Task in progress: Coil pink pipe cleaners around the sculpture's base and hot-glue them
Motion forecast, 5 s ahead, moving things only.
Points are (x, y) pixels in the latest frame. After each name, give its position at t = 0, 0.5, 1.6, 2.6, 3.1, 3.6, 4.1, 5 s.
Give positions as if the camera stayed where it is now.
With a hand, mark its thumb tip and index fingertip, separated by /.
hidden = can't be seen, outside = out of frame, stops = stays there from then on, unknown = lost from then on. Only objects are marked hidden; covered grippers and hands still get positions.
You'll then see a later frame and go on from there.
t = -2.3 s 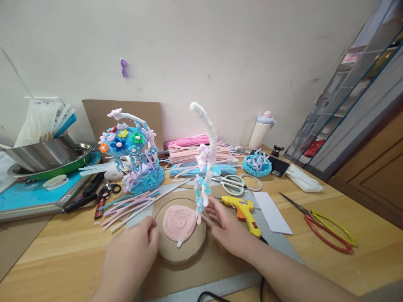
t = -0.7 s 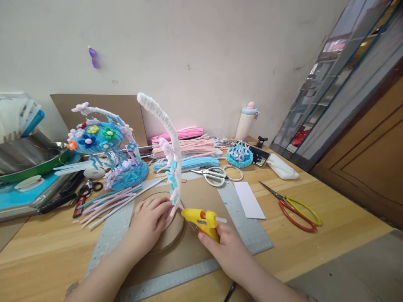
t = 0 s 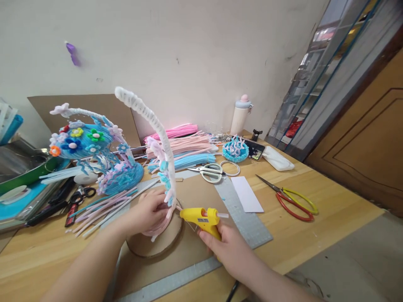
yellow hot glue gun: (205, 219) (201, 218) (200, 220) (196, 239) (191, 244) (229, 211) (218, 192) (221, 194)
white arched pipe-cleaner sculpture on round cardboard base: (168, 180) hidden (174, 182) (177, 183) (178, 183) (177, 183) (174, 182) (171, 182)
pale pink pipe cleaner: hidden hidden hidden (187, 220) (187, 220) (187, 220) (187, 220) (178, 212)
right hand: (200, 231)/(196, 225) (197, 229)/(192, 221) (194, 231)/(190, 222) (185, 252)/(181, 239) (181, 260)/(178, 254) (219, 221)/(218, 225) (213, 208)/(213, 213) (183, 213)/(173, 214)

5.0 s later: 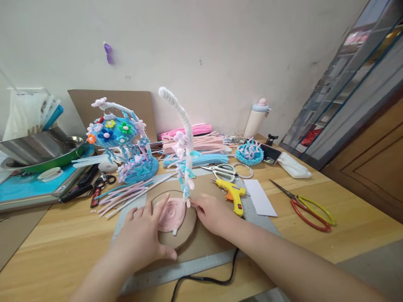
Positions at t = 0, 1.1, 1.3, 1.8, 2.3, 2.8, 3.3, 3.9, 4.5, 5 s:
white arched pipe-cleaner sculpture on round cardboard base: (187, 176) (182, 176) (183, 177) (184, 176) (185, 177) (185, 179) (184, 180) (194, 182) (191, 176) (196, 176)
pale pink pipe cleaner: (193, 205) (193, 210) (192, 213) (195, 222) (194, 224) (186, 225) (188, 210) (192, 218) (191, 212) (191, 212)
left hand: (171, 254)/(167, 197) (184, 212)/(189, 205) (184, 212)/(189, 204) (177, 216)/(191, 207) (177, 226)/(189, 209) (182, 232)/(189, 219) (182, 245)/(189, 225) (163, 255)/(183, 235) (168, 238)/(178, 226) (167, 239)/(179, 226)
right hand: (198, 206)/(187, 206) (196, 212)/(190, 214) (196, 216)/(194, 218) (196, 214)/(190, 220) (196, 217)/(189, 224) (197, 224)/(179, 225) (197, 219)/(187, 197) (196, 215)/(190, 209) (195, 212)/(189, 208) (194, 208)/(191, 207)

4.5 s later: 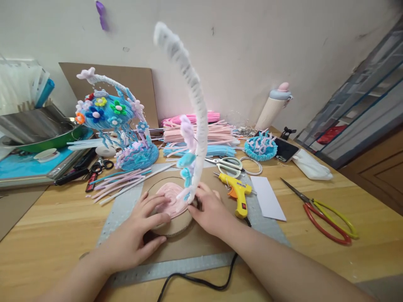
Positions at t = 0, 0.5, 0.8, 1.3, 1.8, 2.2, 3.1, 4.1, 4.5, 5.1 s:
white arched pipe-cleaner sculpture on round cardboard base: (191, 168) (196, 168) (198, 170) (198, 170) (198, 169) (199, 170) (199, 173) (202, 174) (200, 175) (199, 173)
pale pink pipe cleaner: (188, 207) (188, 207) (187, 207) (187, 208) (187, 207) (187, 207) (187, 208) (180, 213) (181, 210) (190, 205)
left hand: (160, 233)/(172, 222) (159, 235)/(173, 222) (159, 235)/(173, 224) (159, 236)/(172, 226) (159, 237)/(172, 226) (158, 237)/(173, 226) (159, 236)/(171, 225) (169, 217)/(169, 213) (173, 209)/(175, 205) (171, 209)/(187, 202)
right hand: (193, 207)/(186, 203) (191, 204)/(188, 203) (191, 204)/(188, 203) (191, 205)/(189, 205) (190, 204)/(189, 203) (190, 204)/(189, 202) (189, 209)/(185, 200) (185, 210)/(185, 197) (183, 209)/(183, 197) (194, 208)/(185, 208)

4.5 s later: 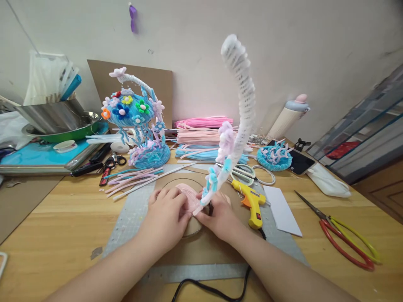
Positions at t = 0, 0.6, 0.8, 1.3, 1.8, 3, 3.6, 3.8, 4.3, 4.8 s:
pale pink pipe cleaner: (195, 212) (205, 209) (206, 210) (205, 208) (202, 210) (199, 214) (204, 215) (204, 212) (202, 217) (202, 215)
left hand: (188, 211)/(190, 207) (185, 211)/(201, 206) (186, 211)/(201, 206) (186, 212)/(201, 206) (185, 211)/(202, 206) (185, 212)/(201, 208) (185, 213)/(200, 209) (184, 212)/(200, 208) (184, 212)/(201, 206) (185, 212)/(200, 204)
right hand: (196, 212)/(197, 200) (210, 212)/(199, 211) (210, 214)/(201, 212) (214, 216)/(202, 210) (211, 218)/(199, 213) (207, 219)/(196, 215) (206, 218)/(214, 226) (200, 226)/(206, 237) (201, 233)/(197, 230) (201, 231)/(197, 226)

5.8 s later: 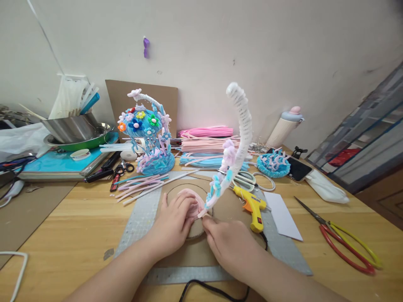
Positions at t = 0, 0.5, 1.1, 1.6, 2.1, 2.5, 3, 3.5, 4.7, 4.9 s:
white arched pipe-cleaner sculpture on round cardboard base: (219, 185) (216, 177) (216, 178) (217, 179) (214, 177) (217, 178) (218, 179) (203, 171) (192, 175) (192, 174)
pale pink pipe cleaner: (205, 216) (204, 216) (200, 214) (202, 215) (203, 214) (204, 211) (208, 217) (208, 212) (213, 213) (213, 212)
left hand: (192, 215)/(200, 205) (193, 214)/(187, 191) (192, 215)/(185, 190) (191, 216)/(185, 190) (191, 215)/(185, 191) (191, 215)/(185, 190) (190, 214)/(181, 194) (176, 204)/(170, 187) (208, 208)/(213, 214) (207, 208)/(212, 214)
right hand: (210, 230)/(204, 228) (214, 245)/(202, 233) (210, 242)/(199, 219) (210, 233)/(203, 215) (207, 239)/(201, 216) (206, 233)/(202, 214) (209, 247)/(204, 228) (225, 218)/(216, 205) (218, 226)/(213, 217) (218, 226)/(213, 217)

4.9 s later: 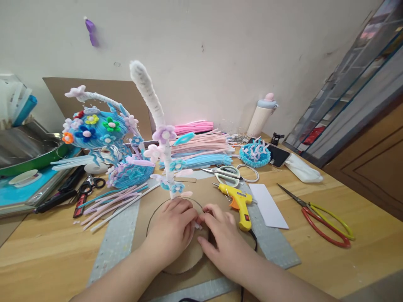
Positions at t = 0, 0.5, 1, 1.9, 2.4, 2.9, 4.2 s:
yellow hot glue gun: (241, 201) (237, 198) (238, 200) (258, 223) (258, 244) (238, 235) (240, 241)
left hand: (191, 219)/(197, 225) (190, 220)/(196, 225) (189, 219)/(196, 220) (193, 224)/(203, 227) (191, 222)/(203, 226) (193, 217)/(202, 214) (193, 219)/(202, 219)
right hand: (205, 237)/(199, 228) (232, 207)/(231, 208) (234, 208)/(245, 214) (248, 228)/(241, 233) (245, 252)/(246, 263) (230, 241)/(221, 229) (230, 244)/(222, 234)

